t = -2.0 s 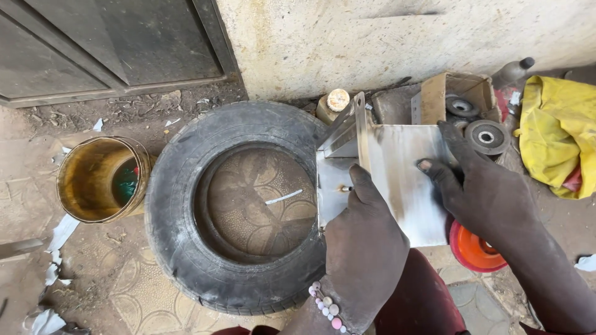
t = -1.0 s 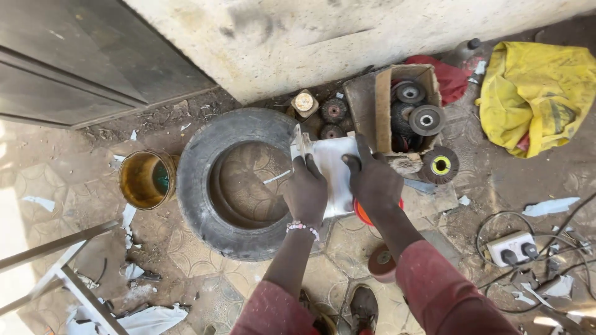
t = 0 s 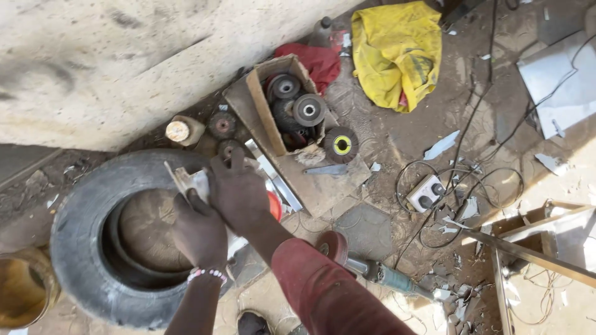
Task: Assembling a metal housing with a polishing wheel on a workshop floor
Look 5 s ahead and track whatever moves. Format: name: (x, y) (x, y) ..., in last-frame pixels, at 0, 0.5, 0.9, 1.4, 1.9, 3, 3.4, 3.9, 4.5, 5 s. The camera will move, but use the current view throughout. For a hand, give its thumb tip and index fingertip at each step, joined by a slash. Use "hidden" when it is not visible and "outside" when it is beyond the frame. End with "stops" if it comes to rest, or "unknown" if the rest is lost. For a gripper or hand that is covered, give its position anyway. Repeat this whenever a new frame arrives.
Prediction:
stainless steel housing: (212, 200) (193, 217) (198, 217) (203, 211) (205, 209) (203, 211) (199, 214) (196, 215) (199, 215) (203, 212)
orange polishing disc: (273, 206) (253, 227) (258, 218) (264, 213) stops
left hand: (193, 192)/(191, 199) (171, 210)/(173, 218) (181, 203)/(181, 207) (186, 197)/(186, 203) (187, 197)/(184, 201) (183, 198)/(183, 201) (180, 200)/(181, 202) (179, 202)/(180, 204) (181, 202)/(181, 206) (183, 199)/(182, 202)
right hand: (205, 174)/(215, 168) (168, 212)/(196, 180) (186, 183)/(203, 178) (194, 176)/(209, 173) (197, 176)/(211, 173) (194, 179)/(209, 173) (192, 179)/(206, 174) (189, 181)/(205, 174) (192, 182)/(206, 176) (194, 180)/(210, 173)

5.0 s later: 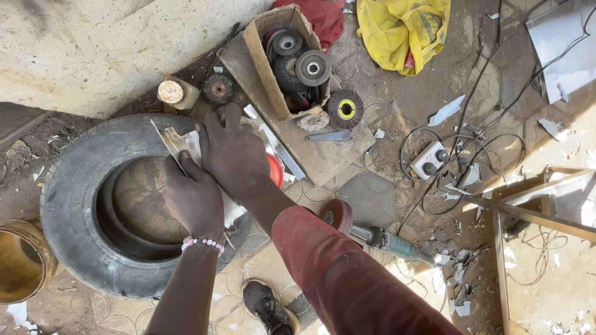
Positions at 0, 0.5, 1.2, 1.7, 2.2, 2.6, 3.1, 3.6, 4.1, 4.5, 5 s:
stainless steel housing: (207, 167) (210, 164) (215, 160) (217, 158) (211, 163) (204, 173) (194, 182) (206, 172) (211, 180) (221, 185) (221, 201)
orange polishing disc: (274, 170) (274, 165) (279, 161) (281, 160) (276, 165) (269, 175) (259, 185) (247, 192) (246, 175) (242, 163) (246, 184)
left hand: (184, 153)/(183, 158) (188, 151)/(189, 156) (192, 145)/(192, 150) (193, 143)/(195, 149) (190, 148)/(189, 155) (189, 156)/(182, 159) (178, 164)/(171, 163) (188, 162)/(179, 157) (189, 166)/(190, 162) (192, 170)/(189, 156) (186, 188)/(179, 167)
right hand: (196, 129)/(212, 124) (197, 126)/(213, 121) (203, 120)/(220, 118) (206, 116)/(223, 117) (201, 124)/(217, 123) (195, 136)/(210, 132) (186, 145)/(203, 138) (199, 134)/(217, 131) (190, 131)/(203, 113) (185, 136)/(194, 121) (174, 164)/(187, 155)

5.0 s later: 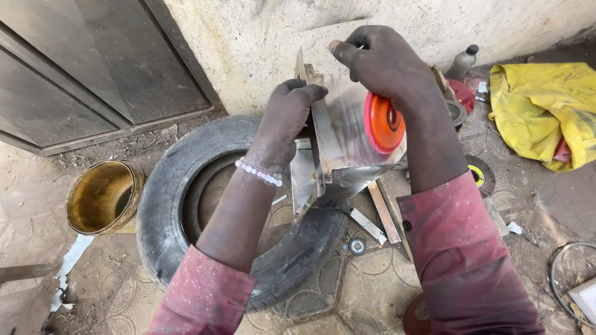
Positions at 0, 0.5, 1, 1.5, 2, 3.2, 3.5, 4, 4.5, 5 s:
stainless steel housing: (343, 140) (333, 144) (332, 141) (341, 148) (346, 147) (343, 150) (340, 151) (338, 153) (341, 149) (292, 146)
orange polishing disc: (386, 119) (380, 122) (359, 122) (360, 120) (356, 120) (350, 122) (343, 130) (339, 137) (352, 106) (388, 96)
left hand: (324, 91)/(319, 87) (302, 107)/(302, 108) (308, 101)/(303, 57) (347, 107)/(332, 98) (343, 113)/(332, 119) (336, 117)/(314, 121) (330, 122)/(308, 127) (320, 130)/(304, 135) (310, 133)/(301, 136) (243, 113)/(274, 100)
right hand: (333, 45)/(339, 62) (330, 48)/(338, 68) (315, 56)/(319, 73) (326, 49)/(323, 64) (327, 45)/(325, 58) (336, 52)/(336, 53) (320, 66)/(325, 81) (344, 111)/(333, 106) (340, 74)/(341, 76) (353, 63)/(363, 72)

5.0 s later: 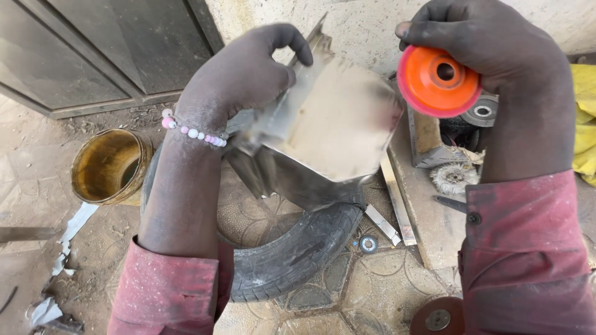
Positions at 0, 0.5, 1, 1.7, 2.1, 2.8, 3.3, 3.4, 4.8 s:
stainless steel housing: (321, 126) (280, 147) (267, 137) (249, 113) (256, 110) (263, 107) stops
orange polishing disc: (440, 77) (414, 99) (385, 122) (304, 169) (322, 157) (384, 118) (356, 125) (356, 123) (379, 110)
left hand: (269, 80)/(306, 68) (273, 92)/(309, 94) (249, 85)/(266, 86) (231, 65)/(244, 60) (235, 57)/(250, 54) (239, 55)/(259, 49) (229, 41)/(227, 50) (229, 39)/(229, 49) (247, 55)/(266, 46)
right hand: (402, 33)/(414, 46) (361, 70)/(363, 73) (320, 112)/(315, 111) (244, 172)/(252, 178) (264, 152)/(267, 161) (330, 106)/(341, 120) (309, 122)/(313, 100) (305, 122)/(313, 99) (350, 69)/(303, 65)

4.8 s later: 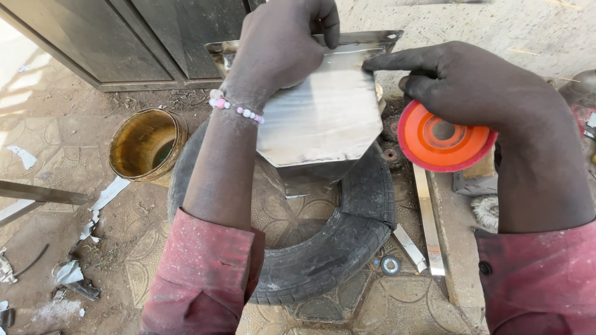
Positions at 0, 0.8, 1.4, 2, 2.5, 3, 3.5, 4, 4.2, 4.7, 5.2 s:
orange polishing disc: (446, 132) (454, 119) (439, 113) (440, 115) (427, 109) (419, 108) (421, 109) (419, 112) stops
right hand: (421, 82)/(365, 71) (429, 67)/(398, 81) (425, 67)/(379, 60) (424, 66)/(393, 67) (386, 63)/(400, 70) (381, 58)/(388, 64) (394, 57)/(397, 70) (388, 57)/(398, 76) (396, 57)/(403, 78) stops

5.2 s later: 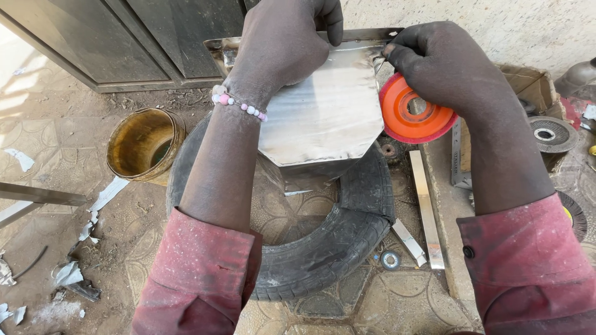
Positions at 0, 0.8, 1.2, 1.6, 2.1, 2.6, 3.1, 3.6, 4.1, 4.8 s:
stainless steel housing: (317, 108) (320, 110) (321, 110) (323, 111) (322, 112) (318, 113) (309, 117) (309, 117) (312, 115) (358, 130)
orange polishing disc: (418, 106) (431, 95) (422, 99) (421, 102) (417, 103) (414, 104) (405, 108) (405, 109) (407, 107) (456, 101)
left hand: (311, 51)/(333, 44) (315, 51)/(337, 45) (318, 49)/(340, 45) (322, 50)/(343, 46) (320, 52)/(342, 47) (317, 52)/(339, 47) (303, 56)/(328, 54) (305, 57)/(330, 55) (303, 56)/(336, 52) (344, 68)/(331, 66)
right hand: (393, 51)/(398, 70) (421, 40)/(411, 47) (389, 43)/(381, 37) (392, 43)/(384, 45) (389, 48)/(385, 47) (385, 46)/(384, 48) (377, 51)/(375, 49) (376, 53)/(375, 50) (383, 46)/(380, 51) (425, 47)/(418, 50)

